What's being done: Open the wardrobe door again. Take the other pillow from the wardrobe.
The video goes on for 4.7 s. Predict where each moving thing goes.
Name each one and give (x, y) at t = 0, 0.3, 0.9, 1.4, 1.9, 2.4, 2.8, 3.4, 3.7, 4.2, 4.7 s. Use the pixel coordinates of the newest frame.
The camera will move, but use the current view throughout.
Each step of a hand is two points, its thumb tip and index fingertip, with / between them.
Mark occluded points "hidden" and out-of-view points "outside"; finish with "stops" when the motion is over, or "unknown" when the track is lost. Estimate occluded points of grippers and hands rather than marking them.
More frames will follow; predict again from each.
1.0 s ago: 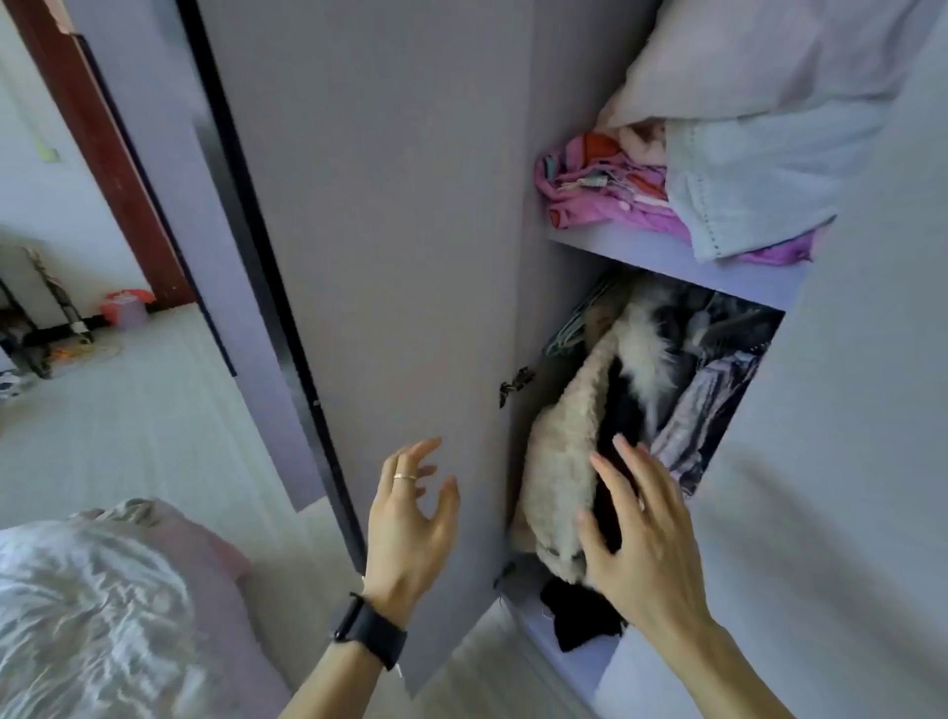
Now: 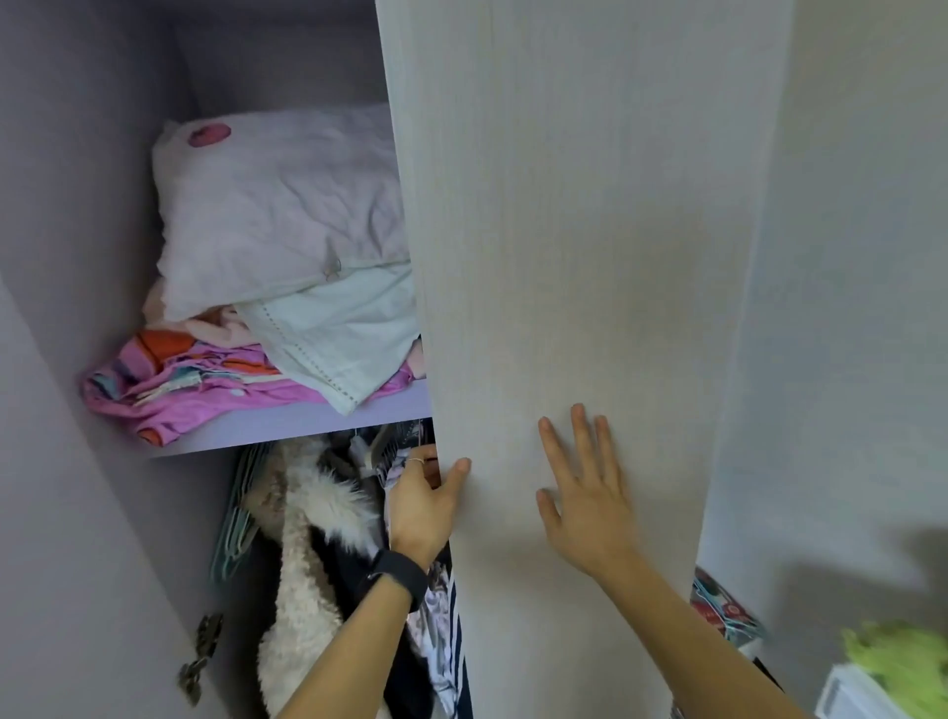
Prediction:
light wood wardrobe door: (578, 341) (577, 406) (742, 622) (898, 591) (922, 535) (896, 597) (896, 597) hidden hidden hidden hidden
pale pink pillow with strawberry patch: (289, 200) (289, 200) (289, 200) (289, 200) (289, 200) (289, 200) (289, 200) (289, 200) (289, 200) (379, 186) (386, 190)
left hand: (464, 461)/(446, 455) (483, 523)/(472, 519) (687, 711)/(701, 617) outside/(932, 663) outside (552, 663)/(560, 612) (392, 448)/(394, 409) (353, 210)/(327, 185) (368, 178)/(342, 156) (364, 192)/(342, 175) (354, 232)/(288, 232)
right hand: (543, 491)/(554, 420) (518, 597)/(554, 497) outside outside outside (629, 713)/(624, 669) (483, 448)/(481, 417) (435, 173)/(432, 151) (379, 120)/(377, 100) (313, 108)/(331, 97) (315, 95)/(345, 56)

